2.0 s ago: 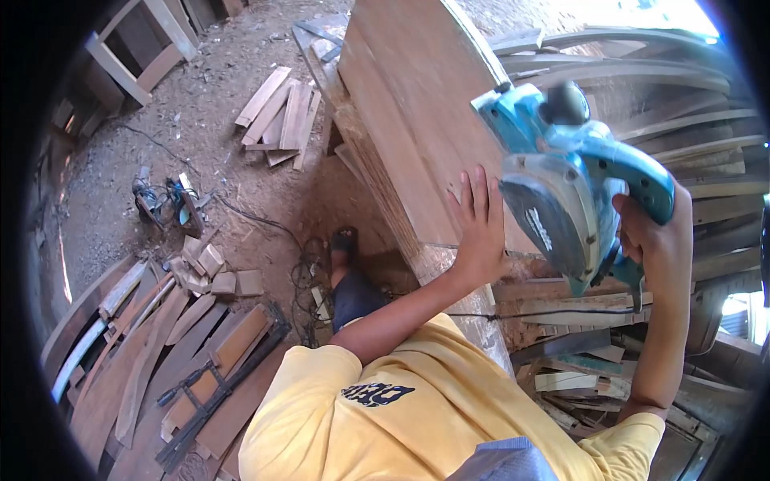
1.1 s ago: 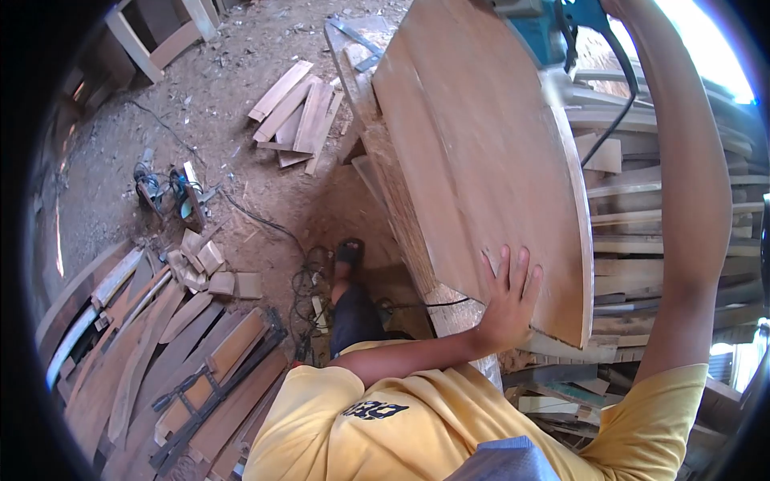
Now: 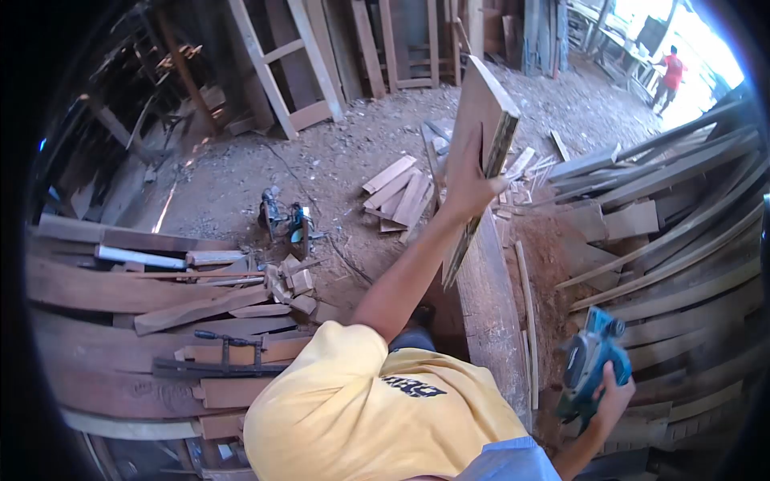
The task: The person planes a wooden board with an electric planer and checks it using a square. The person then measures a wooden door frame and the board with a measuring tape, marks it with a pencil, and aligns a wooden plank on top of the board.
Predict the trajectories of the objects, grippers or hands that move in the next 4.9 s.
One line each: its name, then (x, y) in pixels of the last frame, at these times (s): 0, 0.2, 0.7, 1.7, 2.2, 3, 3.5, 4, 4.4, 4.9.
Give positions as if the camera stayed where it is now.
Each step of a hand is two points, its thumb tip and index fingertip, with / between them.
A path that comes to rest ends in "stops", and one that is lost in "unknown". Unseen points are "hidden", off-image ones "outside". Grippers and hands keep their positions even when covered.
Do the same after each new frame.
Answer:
teal Makita electric planer: (590, 364) (565, 390) (553, 379) (552, 369) (563, 301) (576, 251) (569, 262) (582, 275) (581, 264) (585, 325)
wide wooden board: (479, 150) (482, 155) (489, 166) (477, 184) (467, 153) (477, 142) (477, 142) (477, 142) (477, 142) (481, 175)
left hand: (502, 184)/(475, 128) (511, 163)/(487, 116) (512, 156)/(498, 116) (500, 286)/(473, 224) (448, 224)/(459, 202) (567, 232)/(567, 214) (567, 232)/(565, 222) (558, 250)/(560, 236) (593, 218)/(599, 196) (495, 275)/(518, 211)
right hand: (609, 360)/(608, 365) (585, 381)/(582, 389) (570, 374)/(567, 385) (567, 364)/(564, 373) (577, 304)/(576, 310) (577, 262)/(595, 264) (569, 269)/(592, 269) (575, 286)/(596, 276) (585, 265)/(597, 269) (601, 331)/(606, 335)

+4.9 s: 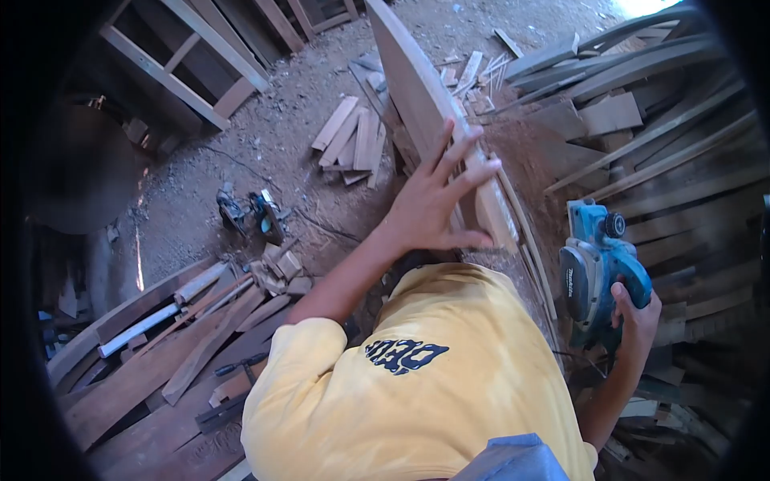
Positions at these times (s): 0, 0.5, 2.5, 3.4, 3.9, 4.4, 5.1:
teal Makita electric planer: (598, 274) (592, 292) hidden (568, 249) (556, 221) (508, 138) (438, 44)
wide wooden board: (439, 126) (465, 142) hidden (451, 147) (445, 143) (435, 141) (439, 121)
left hand: (488, 245)/(500, 164) (528, 237)/(488, 180) unknown
right hand: (617, 283)/(622, 282) (628, 315)/(636, 296) unknown

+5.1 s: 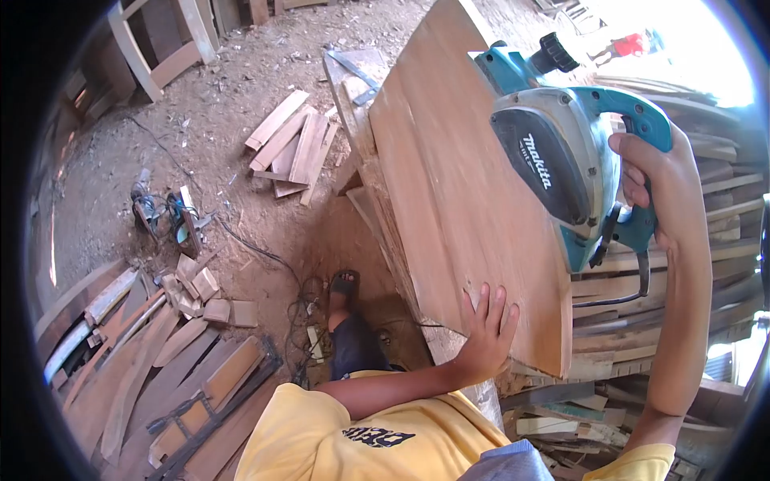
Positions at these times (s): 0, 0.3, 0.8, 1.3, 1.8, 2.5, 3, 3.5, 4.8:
teal Makita electric planer: (565, 147) (551, 97) (518, 34) outside (588, 280) (512, 370) (508, 368) (504, 368) (510, 360)
wide wooden board: (463, 198) (469, 197) (472, 194) (466, 188) (472, 210) (484, 187) (488, 196) (506, 209) (519, 201)
left hand: (510, 344)/(513, 306) (511, 345)/(515, 308) (505, 341)/(512, 314) (507, 351)/(509, 317) (504, 349)/(485, 295) (554, 221)/(481, 79) (546, 227)/(470, 75) (544, 232)/(506, 85) (574, 221)/(524, 93)
right hand: (619, 144)/(626, 147) (592, 77)/(601, 83) outside/(549, 6) outside (612, 285)/(613, 272) (524, 366)/(526, 369) (519, 360)/(521, 363) (516, 359)/(517, 362) (520, 352)/(521, 358)

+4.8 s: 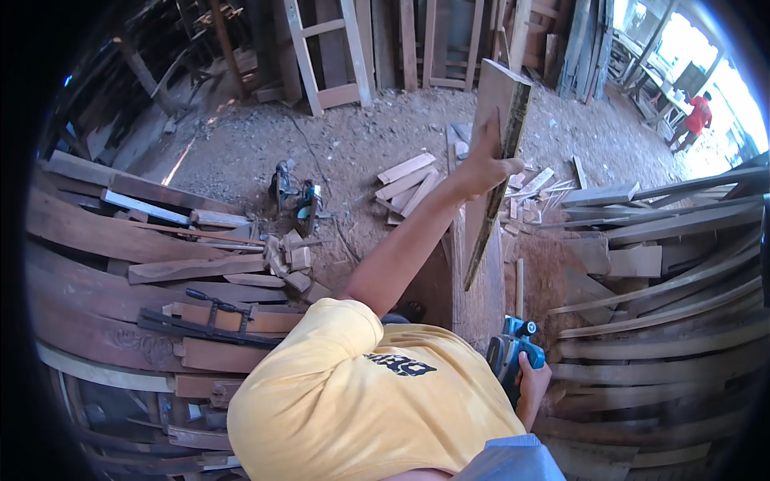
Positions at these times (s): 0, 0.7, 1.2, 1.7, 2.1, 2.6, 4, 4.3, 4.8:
teal Makita electric planer: (513, 357) (586, 346) (551, 260) (542, 210) (523, 151) hidden (547, 351) (598, 324) (556, 264)
wide wooden board: (493, 156) (503, 211) (498, 201) (497, 205) (498, 212) hidden (492, 152) (503, 186) (500, 197)
left hand: (524, 166)/(494, 110) (518, 312)/(503, 250) (522, 317)/(509, 254) (516, 334)/(522, 276) (522, 308)/(517, 263) unknown
right hand: (524, 352)/(524, 360) (609, 368)/(617, 368) (579, 280)/(595, 255) (572, 218)/(581, 197) (543, 137)/(552, 139) unknown

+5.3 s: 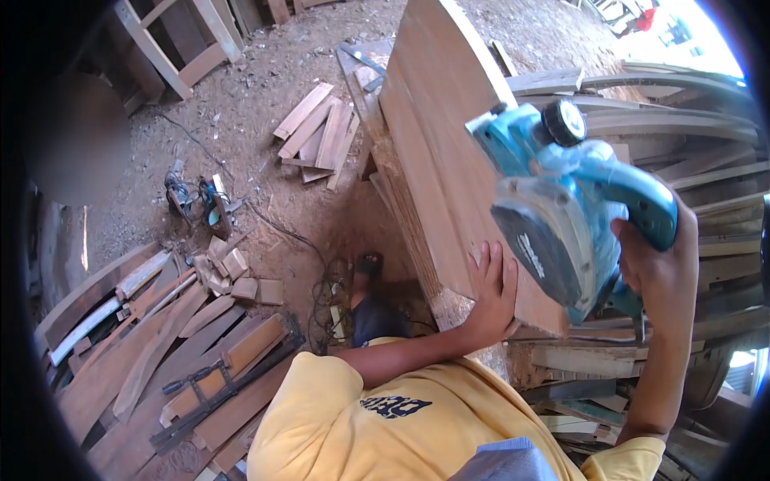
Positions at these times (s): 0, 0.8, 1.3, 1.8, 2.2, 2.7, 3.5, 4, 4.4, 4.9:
teal Makita electric planer: (565, 210) outside (582, 315) (548, 349) (550, 345) (607, 368) (580, 349) (577, 336) (575, 296) (554, 205)
wide wooden board: (451, 162) (465, 173) (457, 131) (460, 139) (461, 142) (478, 192) (466, 192) (465, 189) (455, 177) (447, 168)
left hand: (521, 312)/(511, 259) (510, 314)/(491, 265) (513, 205)/(449, 89) (527, 166)/(443, 49) (525, 171)/(441, 50) (519, 302)/(496, 253) (521, 305)/(502, 255) (527, 306)/(505, 257) (528, 309)/(504, 261) (512, 309)/(511, 270)
right hand: (620, 220)/(627, 183) outside (602, 306)/(600, 305) (566, 338)/(563, 346) (568, 337)/(566, 344) (630, 402)/(641, 385) (608, 385)/(638, 352) (608, 378)/(632, 341) (615, 341)/(649, 297) (617, 230)/(638, 181)

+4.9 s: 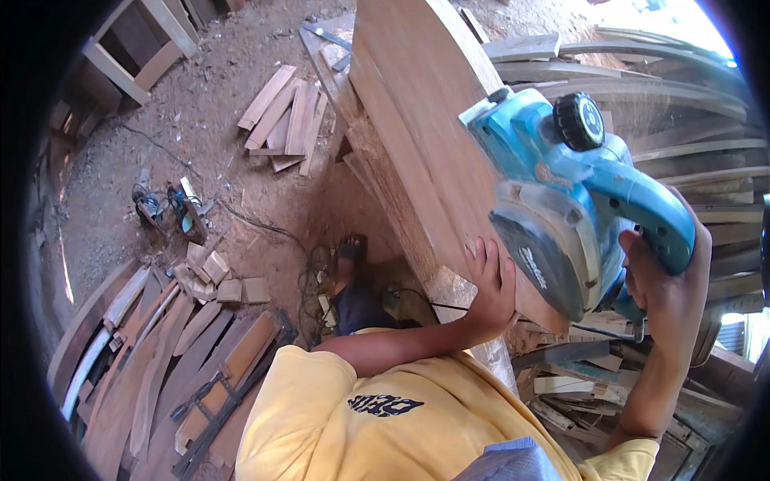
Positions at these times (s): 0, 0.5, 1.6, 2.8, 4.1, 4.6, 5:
teal Makita electric planer: (571, 204) (505, 57) outside (502, 328) (483, 382) hidden hidden
wide wooden board: (436, 150) (447, 153) (447, 128) (489, 219) (449, 245) (413, 235) (420, 219)
left hand: (513, 294)/(512, 257) (517, 288)/(515, 259) (521, 291)/(512, 256) (500, 286)/(494, 269) (523, 318)/(526, 278) (518, 281)/(542, 270) (513, 285)/(531, 277)
right hand: (636, 234)/(659, 185) (602, 92)/(602, 87) outside (498, 330)/(503, 321) (533, 303)/(544, 287) (532, 295)/(541, 281) (529, 281)/(545, 267)

